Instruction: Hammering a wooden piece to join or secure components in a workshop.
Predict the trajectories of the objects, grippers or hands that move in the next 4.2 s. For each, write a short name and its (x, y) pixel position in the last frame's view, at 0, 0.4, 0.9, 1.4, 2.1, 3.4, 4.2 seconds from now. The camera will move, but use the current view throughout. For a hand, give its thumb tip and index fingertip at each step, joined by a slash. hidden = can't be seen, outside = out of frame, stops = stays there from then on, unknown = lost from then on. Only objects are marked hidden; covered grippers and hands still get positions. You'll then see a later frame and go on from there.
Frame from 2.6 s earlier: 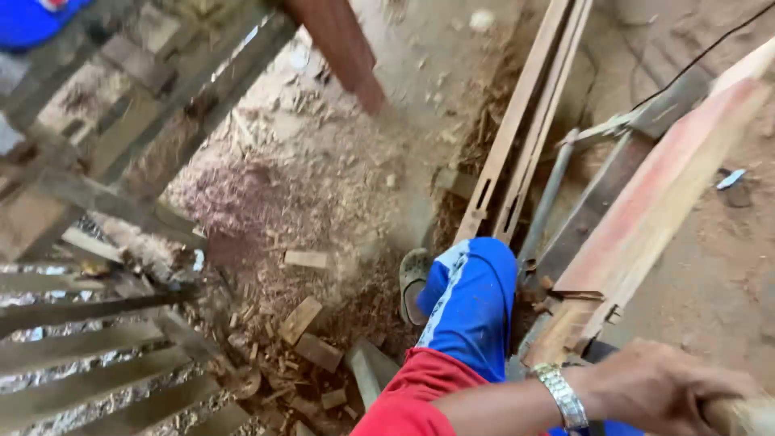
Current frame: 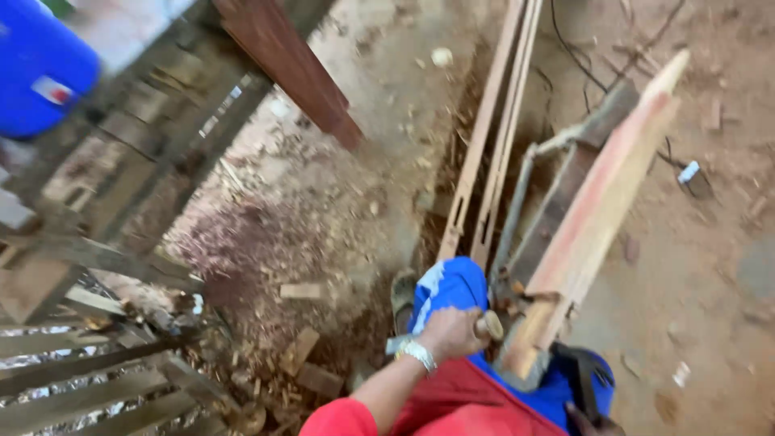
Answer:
wooden-handled chisel: (483, 328) (488, 328) (484, 328) (486, 332) (478, 328) (472, 327) (462, 326)
claw hammer: (584, 390) (591, 406) (591, 413) (589, 415) (588, 412) (593, 417) (598, 421)
right hand: (571, 403)/(583, 418) (575, 419)/outside (571, 420)/outside (570, 423)/outside (568, 419)/outside (572, 430)/outside (575, 432)/outside

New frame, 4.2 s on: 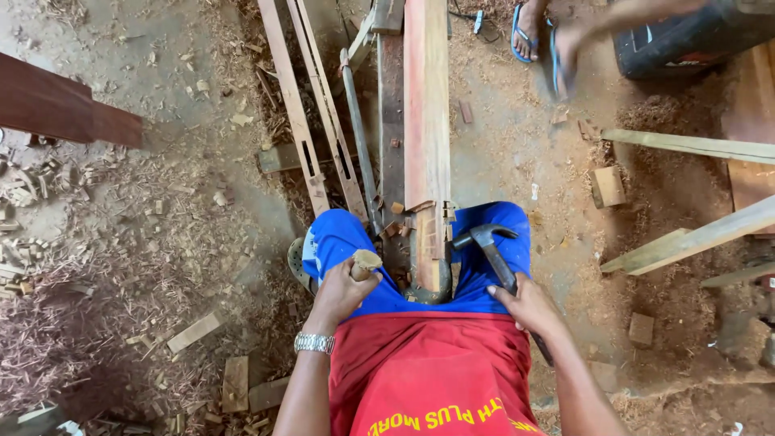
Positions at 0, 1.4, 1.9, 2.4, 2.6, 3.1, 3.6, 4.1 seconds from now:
wooden-handled chisel: (362, 266) (419, 304) (433, 320) (446, 335) (432, 304) (421, 291) (356, 280) (342, 276)
claw hammer: (501, 269) hidden hidden (534, 311) (523, 293) (496, 269) (481, 267) (474, 275)
left hand: (381, 275)/(372, 266) (408, 328)/(396, 312) (396, 332)/(386, 316) (441, 342)/(433, 326) (430, 311)/(420, 288) (431, 298)/(417, 286) (375, 284)/(369, 284) (356, 272)/(352, 240)

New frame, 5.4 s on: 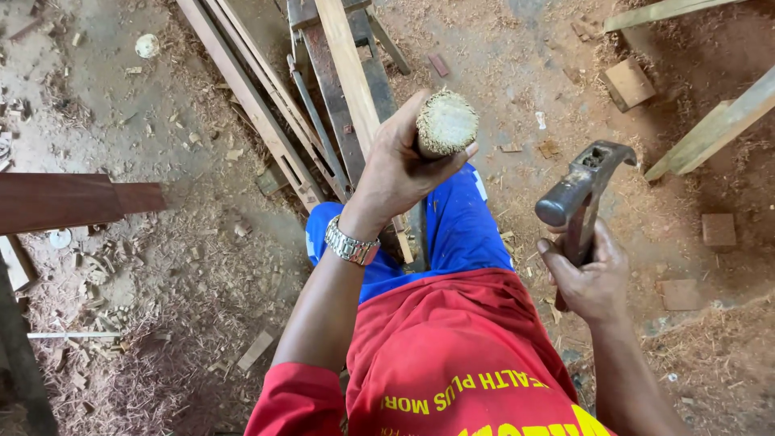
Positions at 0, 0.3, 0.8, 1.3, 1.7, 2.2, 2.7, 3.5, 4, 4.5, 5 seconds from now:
wooden-handled chisel: (441, 130) (438, 139) (423, 139) (487, 96) (437, 127) (432, 139) (414, 134) (368, 149) (366, 155) (386, 149) (399, 144)
claw hammer: (580, 218) (578, 215) (561, 201) (594, 172) (583, 192) (567, 197) (555, 177) (491, 101) (452, 142) (454, 135) (457, 138)
left hand: (474, 150)/(456, 119) (472, 159)/(457, 137) (462, 156)/(445, 139) (500, 125)/(488, 59) (479, 154)/(466, 114) (471, 158)/(452, 142) (445, 158)/(433, 126) (410, 159)/(398, 141) (386, 142)/(389, 136) (420, 143)/(411, 131) (419, 150)/(412, 127)
right hand: (543, 246)/(557, 228) (542, 242)/(560, 237) (535, 238)/(559, 218) (548, 207)/(573, 192) (552, 229)/(584, 215) (542, 227)/(572, 205) (550, 213)/(561, 184) (525, 174)/(545, 129) (500, 181)/(499, 146) (499, 181)/(497, 145) (490, 179)/(506, 151)

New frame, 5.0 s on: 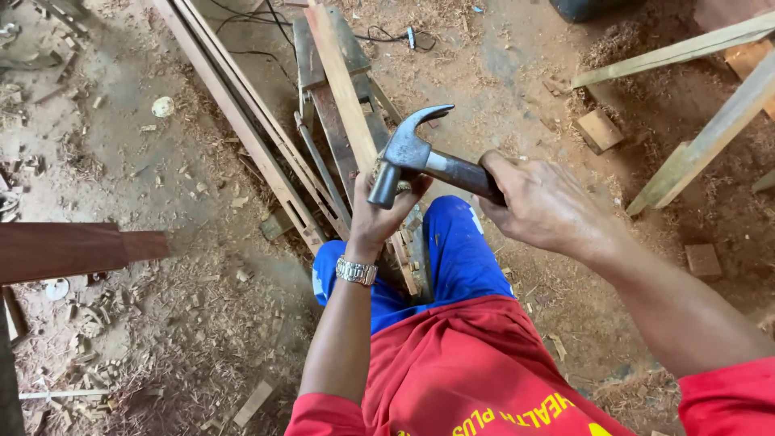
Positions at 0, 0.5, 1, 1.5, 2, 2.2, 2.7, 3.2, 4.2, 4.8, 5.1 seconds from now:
wooden-handled chisel: (400, 182) (395, 177) (400, 185) (385, 195) (374, 199) (370, 201) (394, 209) (417, 188) (427, 199) stops
claw hammer: (451, 171) (481, 124) (454, 148) (444, 185) (444, 199) (434, 178) (465, 186) (523, 164) (524, 177) (528, 174) (502, 184)
left hand: (418, 186)/(410, 167) (433, 178)/(418, 165) (424, 180)/(404, 159) (419, 189)/(408, 170) (402, 202)/(394, 188) (401, 194)/(383, 174) (426, 208)/(413, 186) (452, 204)/(437, 179) (453, 211)/(442, 189) (451, 215)/(437, 196) (459, 210)/(439, 170)
right hand: (481, 204)/(493, 180) (492, 173)/(508, 152) (487, 181)/(491, 158) (473, 197)/(474, 176) (477, 210)/(465, 183) (462, 208)/(457, 171) (491, 213)/(486, 174) (524, 193)/(537, 166) (523, 199)/(530, 176) (509, 202)/(522, 167) (515, 203)/(519, 176)

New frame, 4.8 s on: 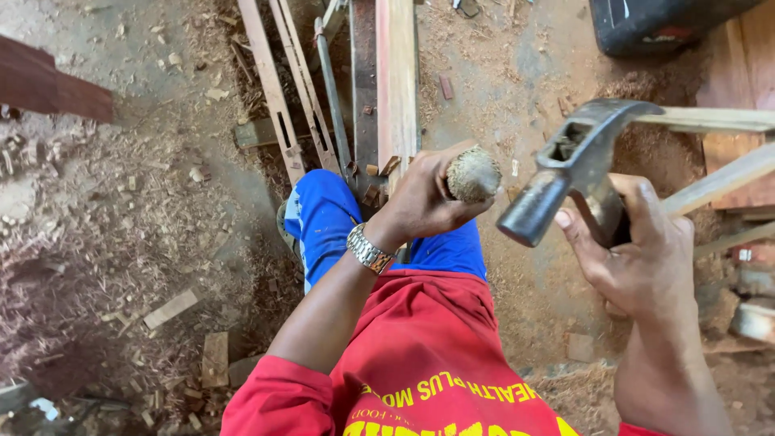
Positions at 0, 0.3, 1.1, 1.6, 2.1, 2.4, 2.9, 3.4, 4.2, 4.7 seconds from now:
wooden-handled chisel: (469, 177) (468, 173) (477, 177) (467, 175) (466, 178) (475, 175) (460, 177) (454, 194) (485, 184) (483, 178)
claw hammer: (596, 199) (551, 195) (626, 183) (577, 179) (571, 184) (576, 196) (534, 198) (527, 208) (610, 209) (614, 207)
left hand: (492, 204)/(488, 178) (497, 202)/(497, 152) (496, 205)/(495, 149) (496, 204)/(489, 150) (492, 200)/(487, 164) (492, 198)/(488, 163) (488, 199)/(492, 154) (478, 204)/(485, 175) (507, 207)/(503, 183) (510, 200)/(500, 181)
right hand: (558, 217)/(593, 190) (555, 219)/(574, 195) (600, 201)/(618, 190) (573, 205)/(591, 184) (576, 204)/(592, 191) (573, 202)/(585, 194) (551, 214)/(560, 199) (544, 223)/(551, 204) (581, 219)/(609, 222) (585, 219)/(612, 220)

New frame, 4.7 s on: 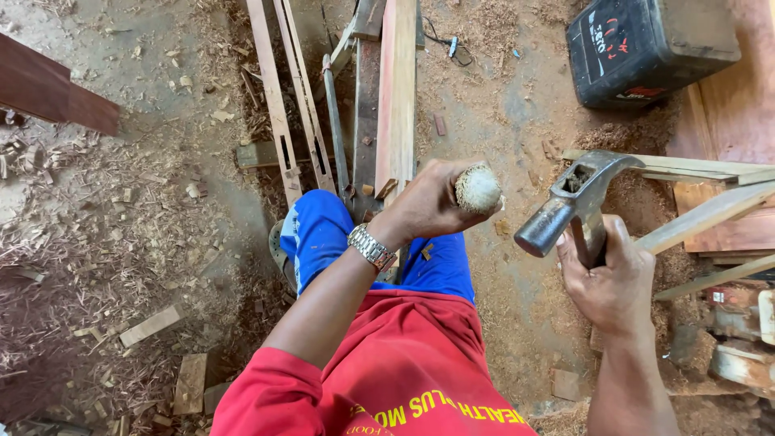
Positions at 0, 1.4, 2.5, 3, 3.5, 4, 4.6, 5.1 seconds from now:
wooden-handled chisel: (473, 191) (475, 175) (452, 172) (448, 176) (439, 173) (422, 162) (417, 172) (409, 171)
claw hammer: (587, 225) (599, 210) (539, 198) (515, 214) (513, 206) (499, 195) (524, 187) (493, 204)
left hand: (497, 212)/(489, 195) (494, 198)/(493, 163) (485, 196)/(484, 174) (483, 204)/(488, 173) (473, 191)/(479, 165) (456, 177)/(461, 159) (432, 165)/(443, 162) (435, 174)/(436, 171)
right hand: (562, 236)/(586, 236) (575, 222)/(601, 213) (552, 217)/(567, 197) (532, 239)/(541, 218) (527, 223)/(540, 210) (518, 215)/(529, 196) (518, 219)/(531, 200) (496, 225)/(503, 202)

